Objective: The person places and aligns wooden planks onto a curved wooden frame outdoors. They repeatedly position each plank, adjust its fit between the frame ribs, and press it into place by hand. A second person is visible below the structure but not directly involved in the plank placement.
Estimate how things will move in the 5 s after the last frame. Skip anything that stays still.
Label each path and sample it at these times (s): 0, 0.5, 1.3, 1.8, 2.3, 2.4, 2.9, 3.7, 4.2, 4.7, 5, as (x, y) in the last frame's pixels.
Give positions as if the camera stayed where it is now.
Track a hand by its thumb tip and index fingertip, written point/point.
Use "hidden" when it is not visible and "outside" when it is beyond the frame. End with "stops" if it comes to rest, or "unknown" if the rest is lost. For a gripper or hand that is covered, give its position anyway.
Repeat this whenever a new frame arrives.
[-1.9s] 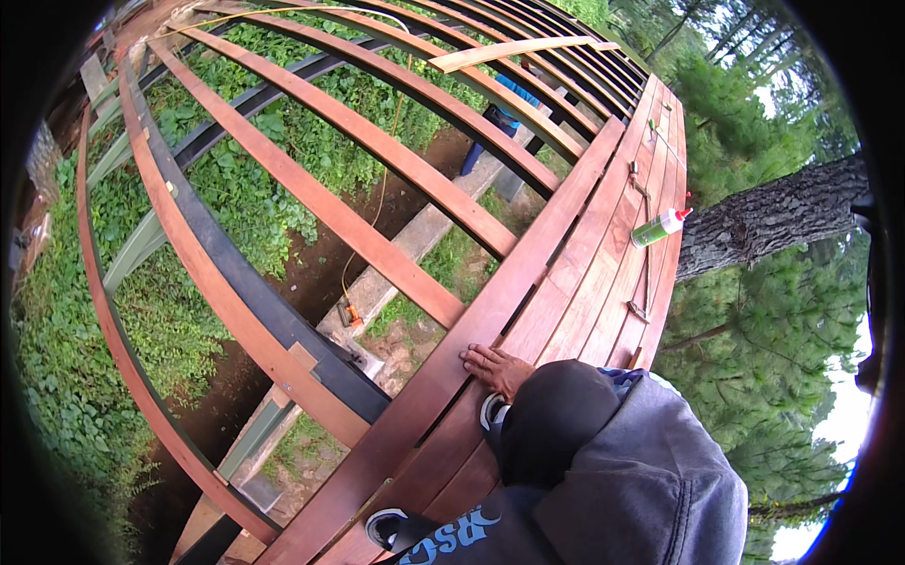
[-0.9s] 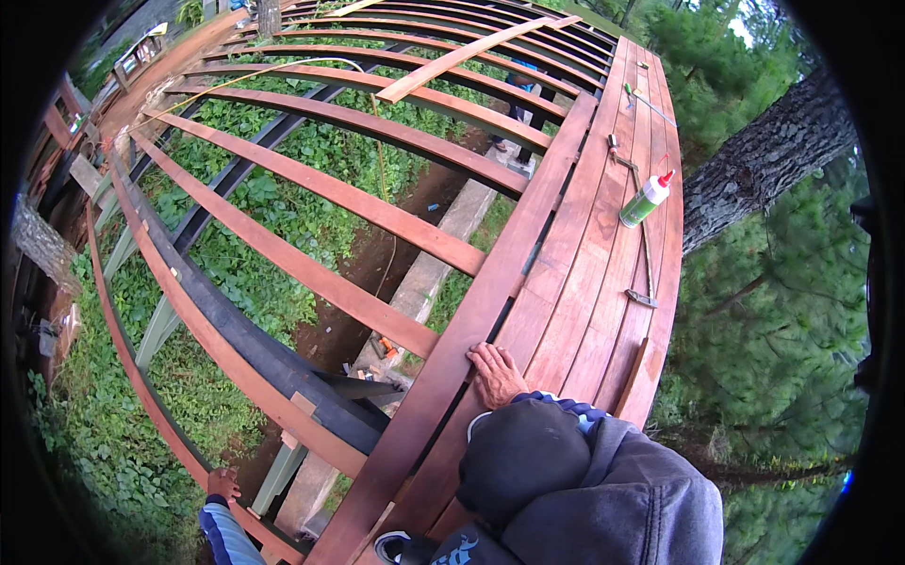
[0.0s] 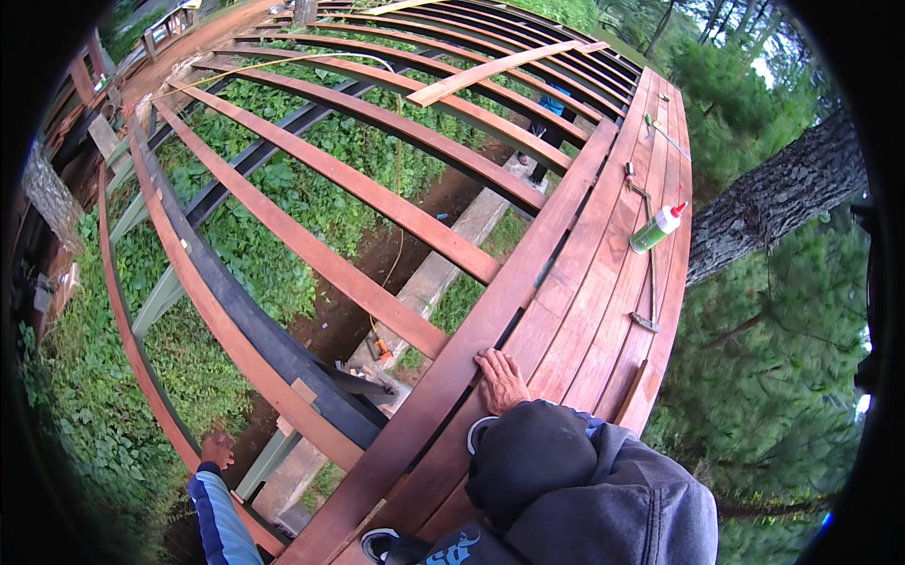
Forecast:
long reddish-brown wooden plank: (464, 353) (464, 353) (464, 353) (464, 353) (464, 353) (464, 353) (460, 357) (461, 361) (465, 359) (462, 365) (453, 371)
left hand: (219, 434)/(227, 440) (219, 430)/(230, 439) (223, 434)/(228, 443) (222, 435)/(228, 444) (238, 437)/(241, 442) (251, 434)/(251, 436) (366, 482)/(354, 461) (388, 510)/(358, 473) (388, 513)/(359, 475) (386, 514)/(357, 470) (359, 520)/(326, 488)

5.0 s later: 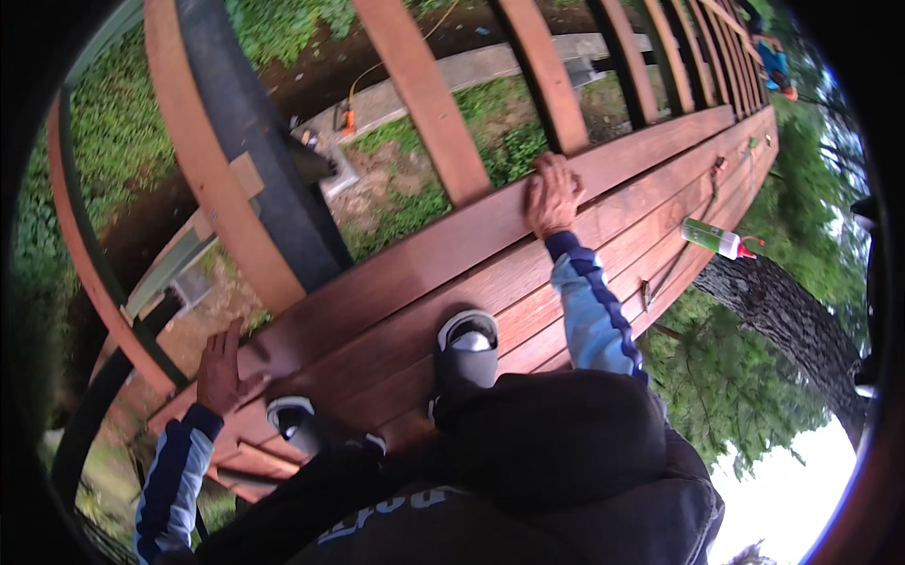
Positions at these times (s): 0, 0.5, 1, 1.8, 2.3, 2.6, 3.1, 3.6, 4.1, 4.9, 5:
long reddish-brown wooden plank: (471, 233) (434, 257) (427, 260) (426, 256) (430, 257) (429, 256) (414, 258) (410, 257) (409, 260) (408, 270) (406, 269)
left hand: (271, 377)/(237, 320) (229, 353)/(222, 367) (221, 341)/(226, 360) (217, 338)/(222, 355) (220, 340)/(225, 359) (221, 339)/(226, 357) (224, 334)/(232, 352) stops

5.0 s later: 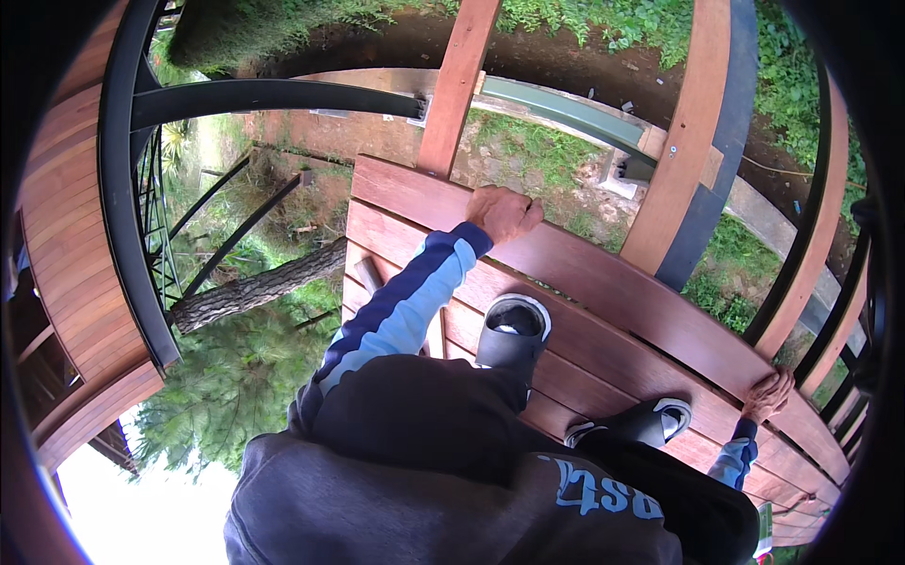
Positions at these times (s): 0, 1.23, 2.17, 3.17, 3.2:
long reddish-brown wooden plank: (669, 323) (668, 317) (719, 349) (706, 332) (707, 332)
left hand: (539, 203)/(521, 216) (538, 198)/(519, 210) (512, 181)/(498, 187) (505, 175)/(491, 178) (506, 174)/(493, 176)
right hand: (777, 373)/(782, 365) (776, 371)/(782, 364) (761, 363)/(771, 354) (733, 411)/(747, 407) (727, 414)/(740, 409)

